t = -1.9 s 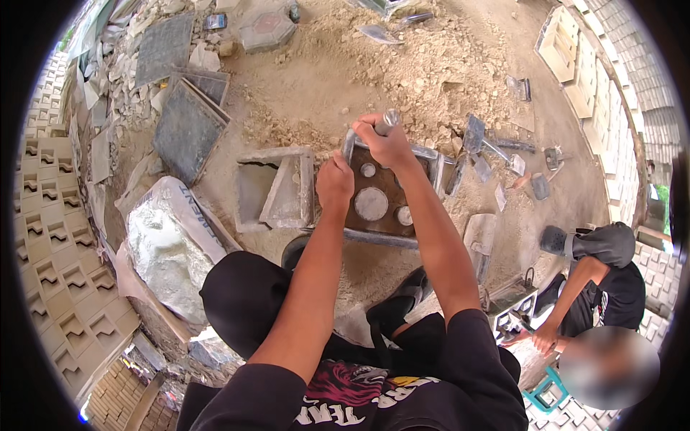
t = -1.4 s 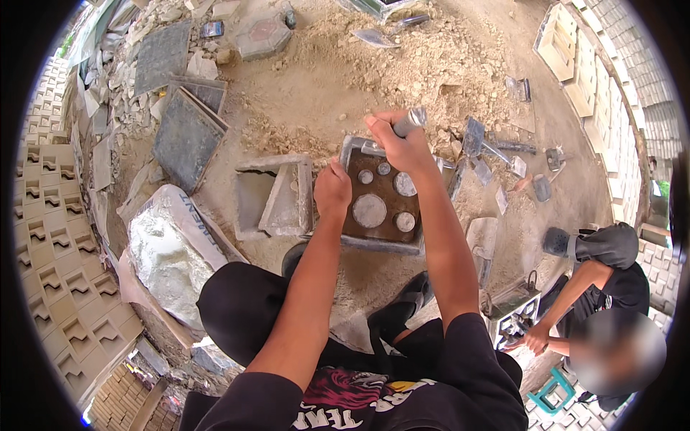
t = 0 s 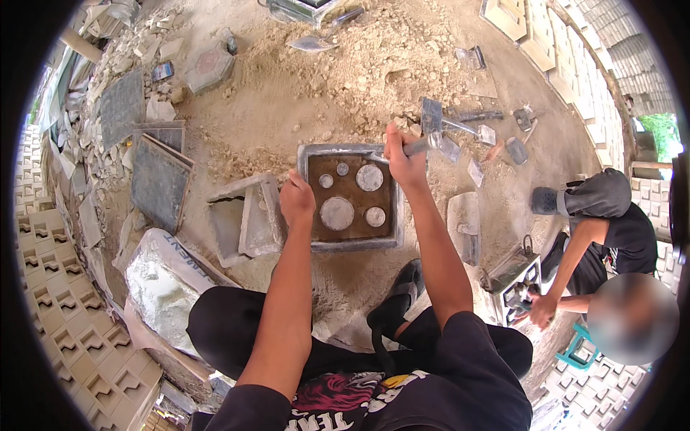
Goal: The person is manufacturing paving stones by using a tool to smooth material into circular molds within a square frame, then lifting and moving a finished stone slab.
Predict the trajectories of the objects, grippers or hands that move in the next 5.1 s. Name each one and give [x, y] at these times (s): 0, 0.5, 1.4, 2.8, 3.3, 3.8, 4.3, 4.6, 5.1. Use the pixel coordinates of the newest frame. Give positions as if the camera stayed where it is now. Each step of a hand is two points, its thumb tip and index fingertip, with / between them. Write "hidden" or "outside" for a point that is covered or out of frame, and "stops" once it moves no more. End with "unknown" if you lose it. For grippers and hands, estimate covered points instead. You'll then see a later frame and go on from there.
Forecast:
metal tamping hammer: [413, 148] [416, 157] [427, 184] [429, 156] [432, 154] [425, 155] [421, 147] [425, 148] [434, 154]
right hand: [389, 128]/[392, 155] [418, 135]/[409, 153] [419, 152]/[411, 180] [410, 135]/[411, 161] [414, 129]/[411, 156] [430, 119]/[423, 150] [409, 122]/[407, 147] [425, 125]/[418, 152] [438, 117]/[425, 149]

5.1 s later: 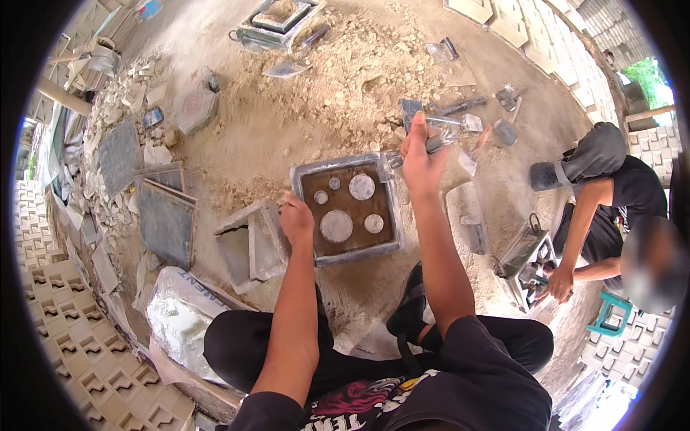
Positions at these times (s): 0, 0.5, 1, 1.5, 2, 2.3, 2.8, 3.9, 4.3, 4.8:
metal tamping hammer: [415, 153] [409, 160] [409, 187] [413, 212] [410, 230] [410, 238] [410, 237] [408, 196] [411, 180] [393, 187]
right hand: [412, 117]/[406, 150] [409, 122]/[409, 154] [406, 155]/[403, 182] [428, 180]/[420, 212] [428, 203]/[422, 232] [425, 216]/[417, 242] [431, 215]/[426, 242] [440, 156]/[429, 190] [446, 135]/[436, 169] [407, 142]/[405, 180]

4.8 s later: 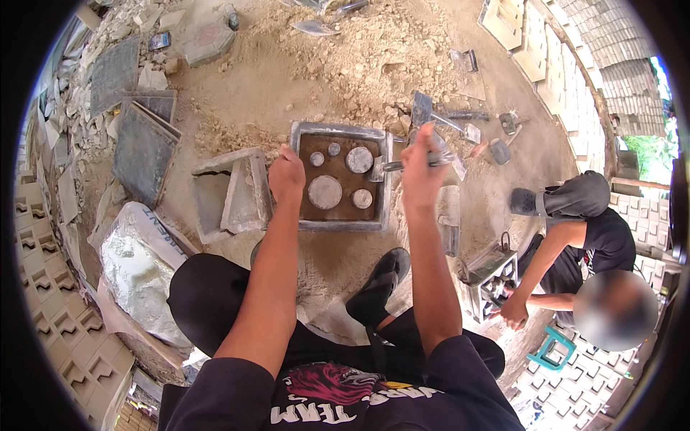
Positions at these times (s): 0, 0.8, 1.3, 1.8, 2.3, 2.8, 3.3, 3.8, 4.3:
metal tamping hammer: [401, 165] [414, 181] [414, 192] [405, 204] [406, 221] [403, 224] [383, 228] [375, 216] [367, 199]
right hand: [428, 127]/[414, 161] [455, 156]/[435, 186] [458, 164]/[439, 195] [433, 185]/[419, 210] [451, 207]/[432, 235] [460, 218]/[432, 228] [398, 241]/[406, 226] [399, 219]/[394, 213] [404, 189]/[402, 187]

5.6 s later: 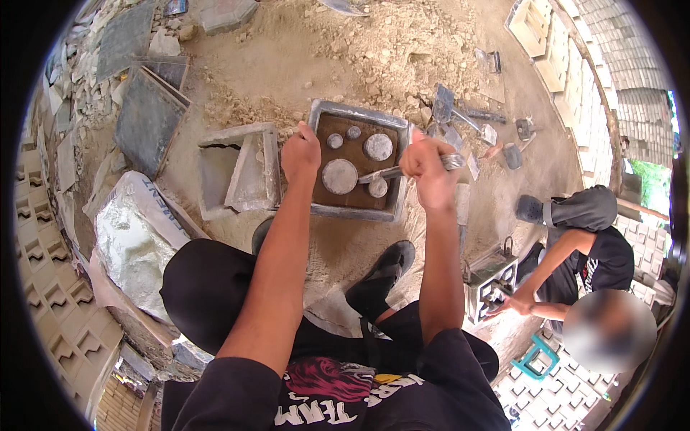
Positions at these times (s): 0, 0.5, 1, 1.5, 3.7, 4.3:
metal tamping hammer: [396, 171] [413, 176] [411, 165] [396, 176] [402, 173] [419, 169]
right hand: [417, 136]/[421, 168] [469, 162]/[452, 189] [462, 143]/[451, 170] [431, 153]/[421, 183] [443, 151]/[426, 179] [459, 151]/[447, 178]

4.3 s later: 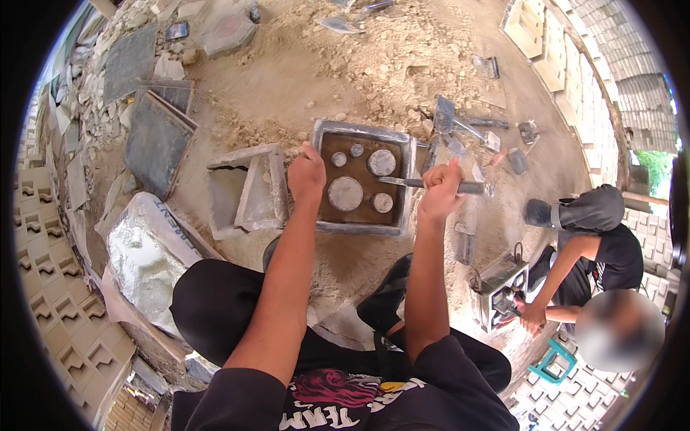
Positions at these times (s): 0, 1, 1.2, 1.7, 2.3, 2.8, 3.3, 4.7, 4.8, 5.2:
metal tamping hammer: [420, 183] [415, 179] [408, 188] [418, 179] [400, 187] [401, 186] [397, 192] stops
left hand: [308, 143]/[313, 161] [307, 143]/[312, 162] [305, 144]/[310, 162] [337, 136]/[323, 119] [403, 174]/[398, 145] [365, 157]/[348, 117] [394, 167]/[376, 124] [379, 113]/[365, 96] [375, 115]/[362, 98] [390, 147]/[374, 125]
right hand: [458, 162]/[449, 190] [437, 148]/[429, 179] [425, 161]/[421, 193] [416, 155]/[405, 179] [390, 164]/[382, 173] [388, 157]/[378, 165] [389, 167]/[382, 178] [406, 161]/[400, 187] [402, 170]/[399, 193] [389, 177]/[388, 193]

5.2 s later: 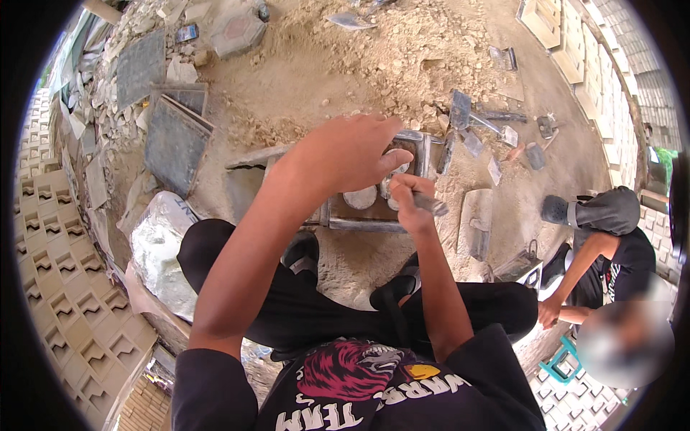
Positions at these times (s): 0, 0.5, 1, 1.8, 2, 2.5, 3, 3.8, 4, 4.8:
metal tamping hammer: [409, 194] [407, 217] [399, 224] [398, 257] [391, 247] [398, 221] [405, 196] [398, 156] [396, 157] [415, 177]
left hand: [398, 154]/[384, 131] [392, 166]/[377, 143] [372, 190]/[361, 162] [332, 341]/[341, 312] [333, 240]/[315, 218] [339, 226]/[333, 198] [373, 155]/[366, 136] [386, 175]/[383, 164] [370, 192]/[372, 179] [358, 347]/[353, 332]
right hand: [400, 181]/[399, 195] [407, 205]/[409, 223] [387, 198]/[391, 220] [407, 199]/[389, 213] [392, 192]/[380, 202] [413, 173]/[402, 181] [433, 109]/[413, 141] [387, 121]/[401, 121] [386, 153]/[396, 146] [416, 340]/[417, 336]

